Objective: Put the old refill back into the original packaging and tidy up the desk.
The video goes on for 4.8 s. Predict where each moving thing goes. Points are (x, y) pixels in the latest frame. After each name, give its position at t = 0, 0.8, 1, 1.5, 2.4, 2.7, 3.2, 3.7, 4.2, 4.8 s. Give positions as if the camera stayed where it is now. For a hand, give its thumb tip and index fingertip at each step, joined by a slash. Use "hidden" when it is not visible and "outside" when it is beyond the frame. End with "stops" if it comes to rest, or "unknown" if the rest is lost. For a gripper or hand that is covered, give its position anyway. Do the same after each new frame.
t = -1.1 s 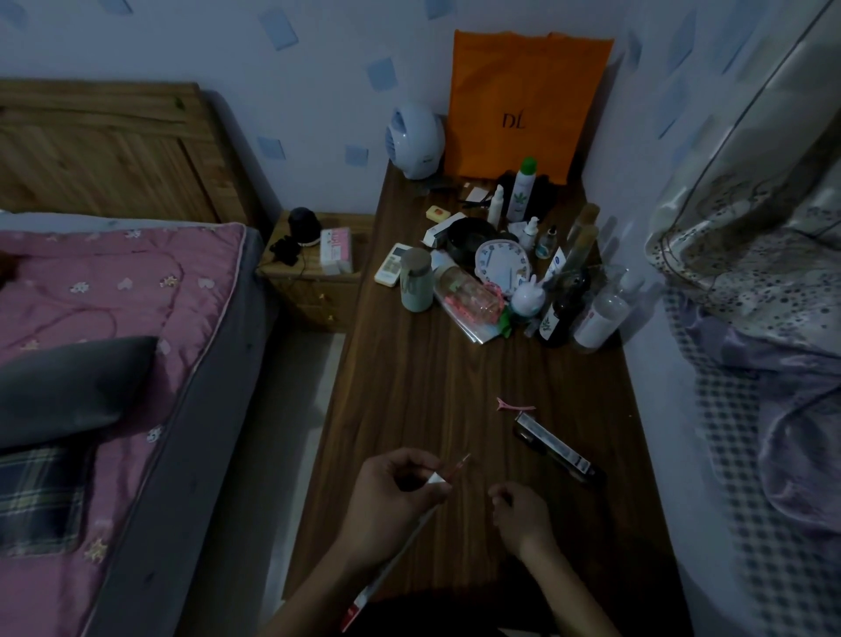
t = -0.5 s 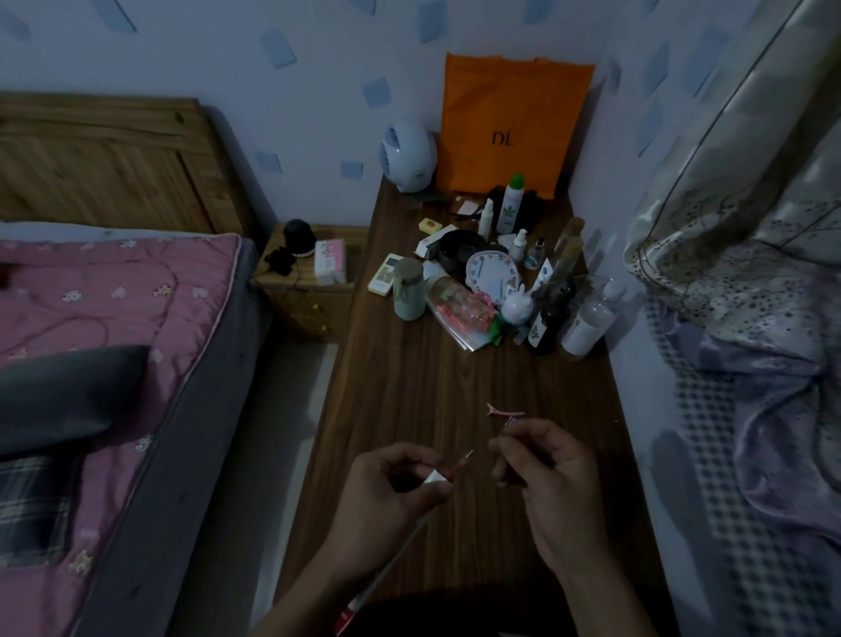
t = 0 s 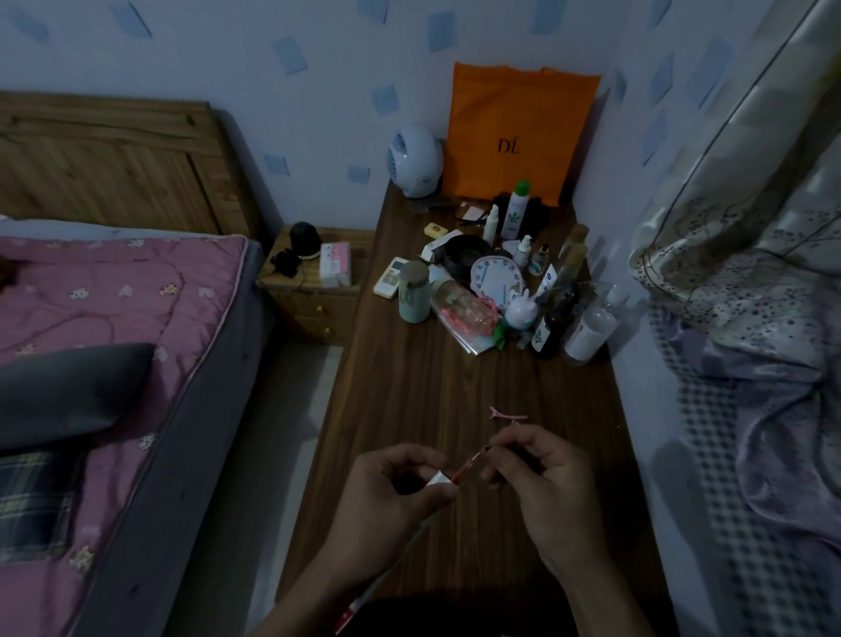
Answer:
long white and red refill package: (393, 557) (389, 562) (390, 562) (389, 563) (389, 560) (395, 557) (397, 552) (416, 532) (422, 532) (413, 536)
left hand: (457, 490)/(456, 468) (455, 498)/(454, 476) (454, 499)/(454, 475) (453, 499)/(449, 478) (448, 493)/(445, 476) (448, 494)/(445, 477) (454, 485)/(447, 452) (458, 494)/(458, 484) stops
right hand: (489, 452)/(483, 439) (483, 453)/(475, 443) (484, 452)/(475, 442) (483, 454)/(474, 443) (479, 455)/(471, 443) (472, 458)/(466, 452) (457, 469)/(445, 457) (474, 458)/(463, 448) (478, 459)/(474, 450) (468, 469)/(458, 458)

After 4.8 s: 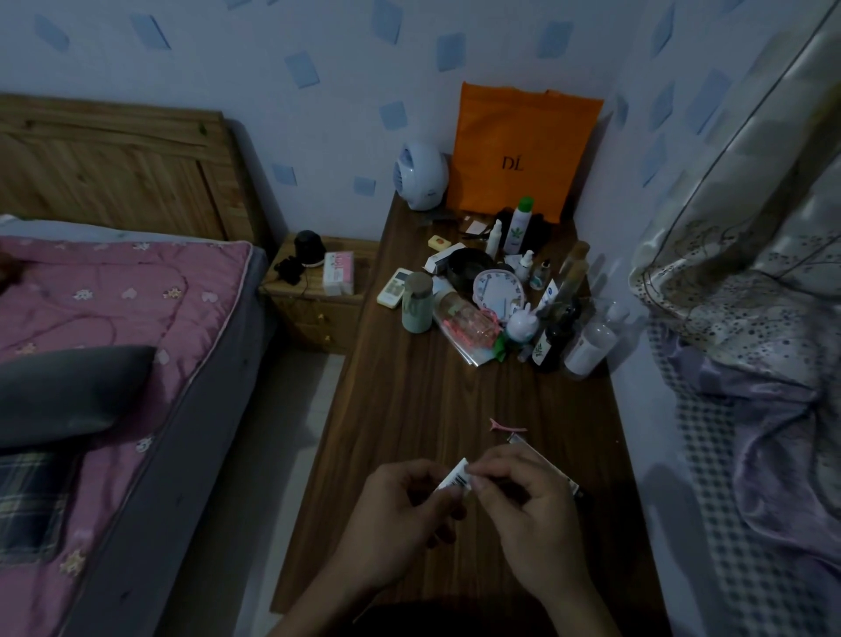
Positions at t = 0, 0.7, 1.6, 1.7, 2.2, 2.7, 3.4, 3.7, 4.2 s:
left hand: (459, 485)/(467, 492) (453, 471)/(467, 489) (444, 476)/(454, 483) (441, 476)/(450, 486) (429, 472)/(436, 483) (426, 478)/(432, 488) (412, 505)/(418, 506) (407, 517)/(409, 513) (382, 532)/(386, 525)
right hand: (471, 478)/(463, 466) (461, 481)/(452, 475) (451, 467)/(444, 458) (451, 469)/(442, 459) (439, 471)/(429, 465) (434, 478)/(426, 477) (422, 507)/(417, 505) (422, 521)/(414, 521) (422, 528)/(419, 523)

